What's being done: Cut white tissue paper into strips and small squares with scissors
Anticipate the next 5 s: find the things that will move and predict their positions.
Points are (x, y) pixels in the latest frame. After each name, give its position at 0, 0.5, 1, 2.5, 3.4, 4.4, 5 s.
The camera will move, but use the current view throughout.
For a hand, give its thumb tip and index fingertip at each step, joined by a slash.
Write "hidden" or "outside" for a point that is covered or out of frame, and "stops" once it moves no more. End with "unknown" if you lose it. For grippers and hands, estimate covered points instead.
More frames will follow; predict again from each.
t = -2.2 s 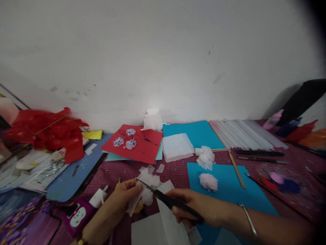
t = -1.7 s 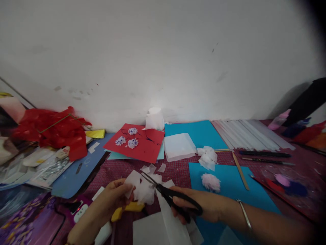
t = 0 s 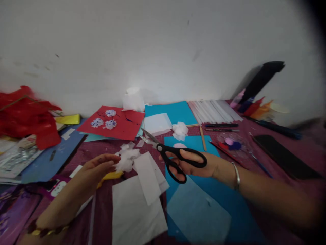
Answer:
black-handled scissors: (171, 154) (287, 223) (263, 216) outside outside outside outside
white tissue sheet: (198, 213) (198, 213) (199, 213) (197, 215) (197, 216) (203, 232) (203, 234)
left hand: (118, 161)/(118, 159) (186, 201)/(183, 194) (185, 198)/(181, 193) outside outside outside outside
right hand: (179, 151)/(166, 161) outside/(269, 225) (289, 231)/(266, 235) outside outside outside outside

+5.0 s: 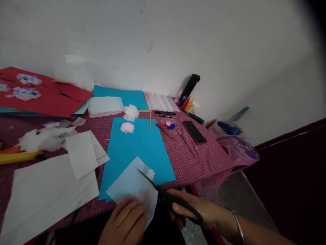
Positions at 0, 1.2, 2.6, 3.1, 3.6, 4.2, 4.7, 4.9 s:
black-handled scissors: (168, 197) (164, 195) (153, 157) (70, 171) (45, 153) (45, 138) (54, 136) (50, 140)
white tissue sheet: (132, 186) (139, 196) (132, 180) stops
white tissue strip: hidden hidden (98, 148) outside outside outside outside outside
left hand: (141, 221)/(148, 219) (150, 234)/(155, 233) (99, 152)/(98, 152) (2, 157)/(5, 151) outside/(1, 136) outside/(4, 122) unknown
right hand: (174, 207)/(169, 211) (166, 206)/(162, 202) (168, 154)/(140, 163) (68, 176)/(75, 181) (36, 153)/(47, 163) (30, 135)/(44, 147) (39, 133)/(54, 144) (45, 137)/(51, 150)

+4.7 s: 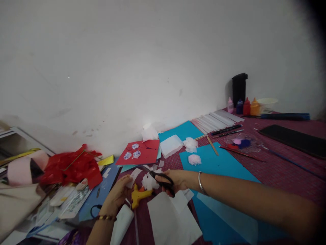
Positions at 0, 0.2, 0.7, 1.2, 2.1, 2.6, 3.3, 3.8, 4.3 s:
black-handled scissors: (158, 178) (157, 180) (158, 181) (158, 178) (158, 178) (159, 179) (157, 177) (157, 177) (172, 171)
white tissue strip: (133, 176) (132, 175) (137, 175) (141, 175) (140, 174) (136, 170) (144, 169) (144, 171) hidden
right hand: (153, 177)/(159, 183) (155, 179)/(159, 188) (156, 178)/(160, 189) (155, 176)/(159, 185) (154, 177)/(159, 183) (157, 177)/(160, 186) (154, 174)/(159, 183) (156, 174)/(160, 185) (171, 165)/(172, 179)

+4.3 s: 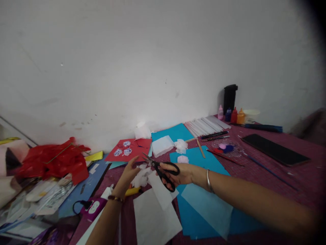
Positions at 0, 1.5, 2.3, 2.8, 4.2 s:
black-handled scissors: (160, 169) (231, 148) (225, 152) (220, 157) (223, 154)
left hand: (141, 168)/(141, 157) (173, 140)/(170, 139) (200, 189)/(200, 185) (193, 189)/(195, 173) (192, 171)/(191, 165)
right hand: (160, 163)/(159, 176) (236, 145)/(222, 152) (230, 153)/(219, 158) (223, 158)/(216, 162) (227, 159)/(218, 161)

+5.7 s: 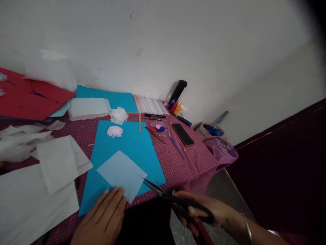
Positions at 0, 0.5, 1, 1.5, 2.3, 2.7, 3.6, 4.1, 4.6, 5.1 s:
black-handled scissors: (176, 201) (161, 199) (161, 196) (160, 198) (162, 200) (161, 199) (157, 196) (154, 199) (153, 201) (153, 204)
white tissue sheet: (122, 175) (122, 175) (123, 174) (122, 174) (123, 174) (123, 174) (121, 175) (126, 179) stops
left hand: (120, 213)/(127, 201) (120, 214)/(128, 203) (118, 215)/(132, 197) (121, 216)/(132, 198) (122, 218)/(132, 198) (122, 218)/(132, 198) (123, 207)/(131, 199) (125, 217)/(135, 208) (124, 219)/(136, 206) (127, 220)/(137, 208)
right hand: (191, 211)/(173, 207) (169, 213)/(156, 202) (169, 207)/(158, 201) (167, 214)/(158, 203) (167, 213)/(157, 203) (165, 213)/(156, 202) (165, 199)/(157, 202) (158, 212)/(153, 205) (154, 214)/(152, 210) (152, 216)/(151, 212)

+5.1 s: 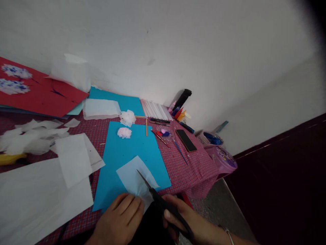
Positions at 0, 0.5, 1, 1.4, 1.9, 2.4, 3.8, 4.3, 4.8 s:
black-handled scissors: (162, 204) (163, 202) (159, 196) (159, 196) (158, 196) (164, 193) (160, 214) (161, 214) (161, 218)
white tissue sheet: (136, 180) (136, 180) (140, 189) (140, 192) (139, 192) (114, 177) (120, 184) (124, 191) (126, 194)
left hand: (138, 217)/(146, 207) (136, 217)/(145, 207) (141, 227)/(150, 219) (146, 230)/(155, 224) (146, 229)/(154, 222) (107, 177)/(108, 171) (124, 216)/(132, 207) (129, 228)/(138, 219) (135, 233)/(144, 223)
right hand: (164, 214)/(159, 212) (169, 208)/(161, 210) (163, 202)/(159, 205) (163, 204)/(159, 207) (161, 203)/(159, 206) (170, 195)/(162, 206) (165, 228)/(157, 224) (170, 229)/(160, 231) (168, 237)/(157, 229)

